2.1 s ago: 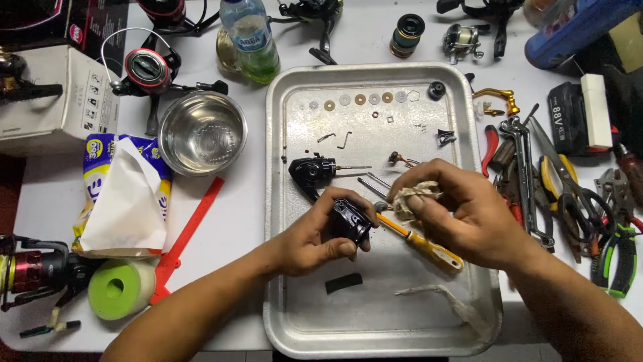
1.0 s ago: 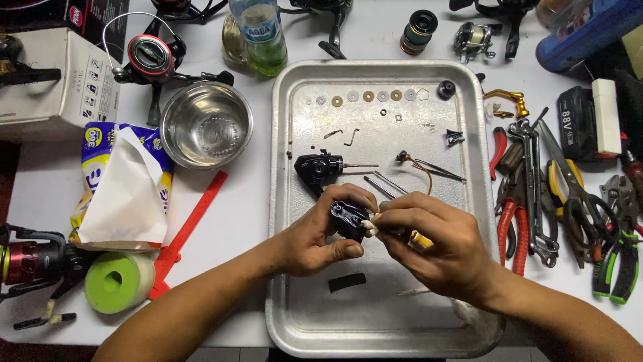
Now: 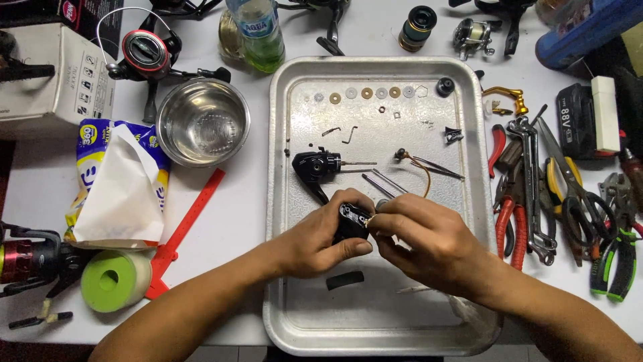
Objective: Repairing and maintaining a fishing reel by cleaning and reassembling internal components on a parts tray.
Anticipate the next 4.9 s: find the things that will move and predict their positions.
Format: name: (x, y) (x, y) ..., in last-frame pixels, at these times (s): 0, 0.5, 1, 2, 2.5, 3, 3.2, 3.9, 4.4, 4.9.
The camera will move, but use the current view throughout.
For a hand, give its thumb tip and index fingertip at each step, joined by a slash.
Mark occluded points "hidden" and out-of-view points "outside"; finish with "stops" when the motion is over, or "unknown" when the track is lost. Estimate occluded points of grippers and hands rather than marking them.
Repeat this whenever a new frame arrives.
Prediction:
black fishing reel rotor: (352, 222) (351, 224) (350, 220) (333, 218) (331, 226) (346, 234) (344, 226) (336, 215) (325, 204) (340, 227)
crumpled dirty tissue wad: (371, 222) (368, 217) (363, 215) (370, 264) (370, 264) (370, 264) (370, 264) (370, 264) (370, 264) (386, 239)
left hand: (368, 244)/(369, 205) (370, 243)/(361, 205) (366, 238)/(360, 207) (343, 241)/(349, 206) (339, 254)/(348, 215) (353, 263)/(366, 226) (347, 250)/(367, 224) (344, 244)/(366, 205) (326, 215)/(350, 188) (368, 248)/(368, 221)
right hand: (370, 226)/(366, 225) (370, 228)/(367, 230) (374, 216)/(363, 222) (408, 301)/(397, 278) unknown

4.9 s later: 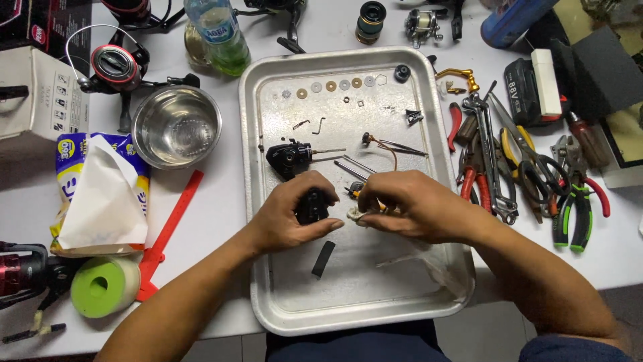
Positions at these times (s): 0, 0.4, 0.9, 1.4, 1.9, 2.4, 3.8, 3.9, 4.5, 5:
black fishing reel rotor: (311, 206) (311, 215) (307, 201) (308, 203) (328, 246) (322, 226) (300, 196) (301, 197) (305, 205) (304, 207)
crumpled dirty tissue wad: (359, 215) (344, 222) (347, 206) (350, 206) (354, 252) (338, 262) stops
long twisted white tissue: (434, 268) (434, 268) (434, 268) (434, 268) (393, 272) (373, 257) (341, 200) (339, 201) (341, 198) (334, 201)
left hand: (339, 222)/(337, 198) (340, 223)/(340, 213) (333, 208)/(330, 200) (335, 211)/(333, 203) (351, 264)/(346, 244) (350, 241)/(348, 228) (331, 200)/(327, 197) (331, 202)/(328, 197) (334, 202)/(329, 197) (333, 202)/(331, 203)
right hand: (361, 226)/(364, 212) (350, 225)/(355, 217) (358, 205)/(353, 200) (356, 215)/(347, 194) (413, 263)/(410, 261) (389, 255)/(384, 246) (336, 212)/(330, 191) (337, 206)/(331, 196) (343, 199)/(336, 192) (340, 200)/(334, 199)

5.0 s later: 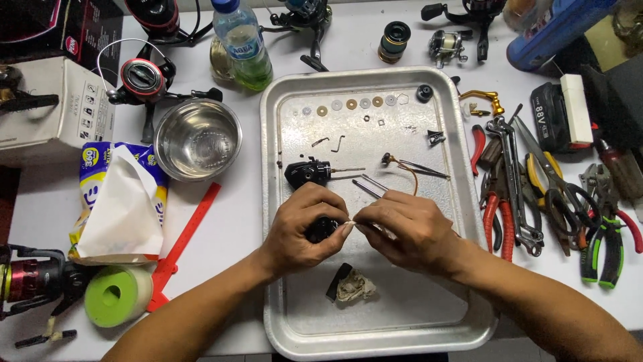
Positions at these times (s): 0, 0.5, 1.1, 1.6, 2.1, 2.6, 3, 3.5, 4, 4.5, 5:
black fishing reel rotor: (321, 228) (320, 226) (323, 227) (324, 223) (321, 220) (322, 222) (324, 226) (335, 227) (347, 236) stops
long twisted white tissue: (353, 224) (353, 223) (357, 226) (354, 223) (369, 224) (370, 227) (370, 223) (375, 217) (372, 226) (389, 244) (373, 234)
left hand: (351, 225)/(349, 226) (350, 223)/(348, 223) (355, 231)/(351, 224) (353, 228)/(351, 223) (349, 226)/(350, 220) (351, 229)/(350, 222) (354, 229)/(352, 221) (359, 259)/(352, 212) (365, 256)/(363, 215) (365, 252)/(363, 212) (367, 247)/(364, 209)
right hand: (358, 223)/(353, 222) (359, 225)/(353, 220) (358, 225)/(353, 223) (361, 223)/(353, 228) (357, 221)/(351, 217) (357, 226)/(351, 222) (364, 223)/(358, 218) (376, 215)/(375, 213) (366, 226)/(365, 226) (362, 237)/(360, 236) (362, 229)/(358, 231)

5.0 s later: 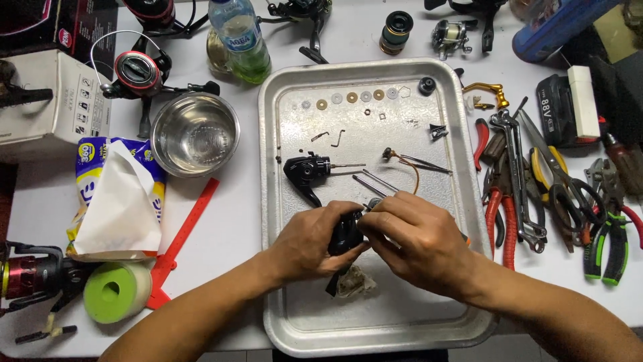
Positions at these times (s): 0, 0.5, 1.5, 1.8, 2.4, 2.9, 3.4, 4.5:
black fishing reel rotor: (347, 232) (341, 225) (328, 219) (328, 218) (337, 230) (336, 237) (339, 236) (343, 233)
long twisted white tissue: (373, 232) (358, 222) (368, 225) (363, 223) (360, 225) (351, 236) (354, 239) hidden
left hand: (367, 244)/(364, 205) (361, 241)/(358, 201) (353, 233)/(344, 196) (353, 229)/(343, 195) (360, 253)/(352, 212) (365, 260)/(358, 222) (367, 256)/(364, 221) (366, 245)/(359, 208)
right hand: (362, 226)/(357, 228) (367, 217)/(365, 220) (362, 221)/(357, 222) (363, 225)/(356, 223) (362, 228)/(356, 225) (357, 237)/(352, 241) (363, 245)/(356, 239) (363, 233)/(357, 230)

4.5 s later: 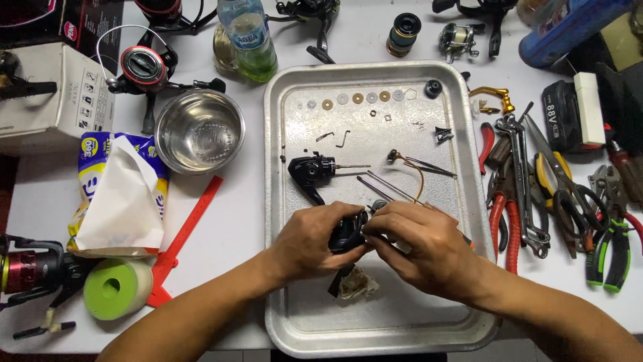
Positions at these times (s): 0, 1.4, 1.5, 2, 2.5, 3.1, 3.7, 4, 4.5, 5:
long twisted white tissue: hidden hidden hidden (400, 215) (367, 224) (367, 218) (367, 227) stops
left hand: (370, 247)/(364, 209) (370, 251)/(366, 215) (369, 251)/(366, 215) (361, 256)/(368, 216) (366, 261)/(371, 221) (361, 251)/(365, 216) (359, 257)/(363, 230) (358, 258)/(362, 238) stops
right hand: (369, 235)/(363, 231) (374, 232)/(369, 232) (374, 228)/(367, 228) (393, 213)/(389, 212) (376, 226)/(368, 224) (370, 228)/(361, 229) (376, 222)/(367, 227) (376, 225)/(367, 234) stops

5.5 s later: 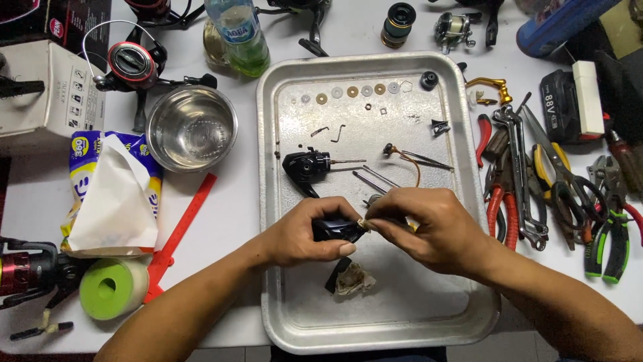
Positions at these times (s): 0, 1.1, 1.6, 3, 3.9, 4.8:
black fishing reel rotor: (337, 229) (336, 230) (337, 232) (337, 231) (335, 238) (340, 243)
long twisted white tissue: (366, 224) (359, 229) (358, 229) (361, 223) (391, 190) (373, 235)
right hand: (372, 220)/(367, 216) (371, 226)/(362, 234) (371, 224)/(363, 234) (367, 221)/(363, 219) (395, 189)/(392, 185) (376, 233)/(370, 229)

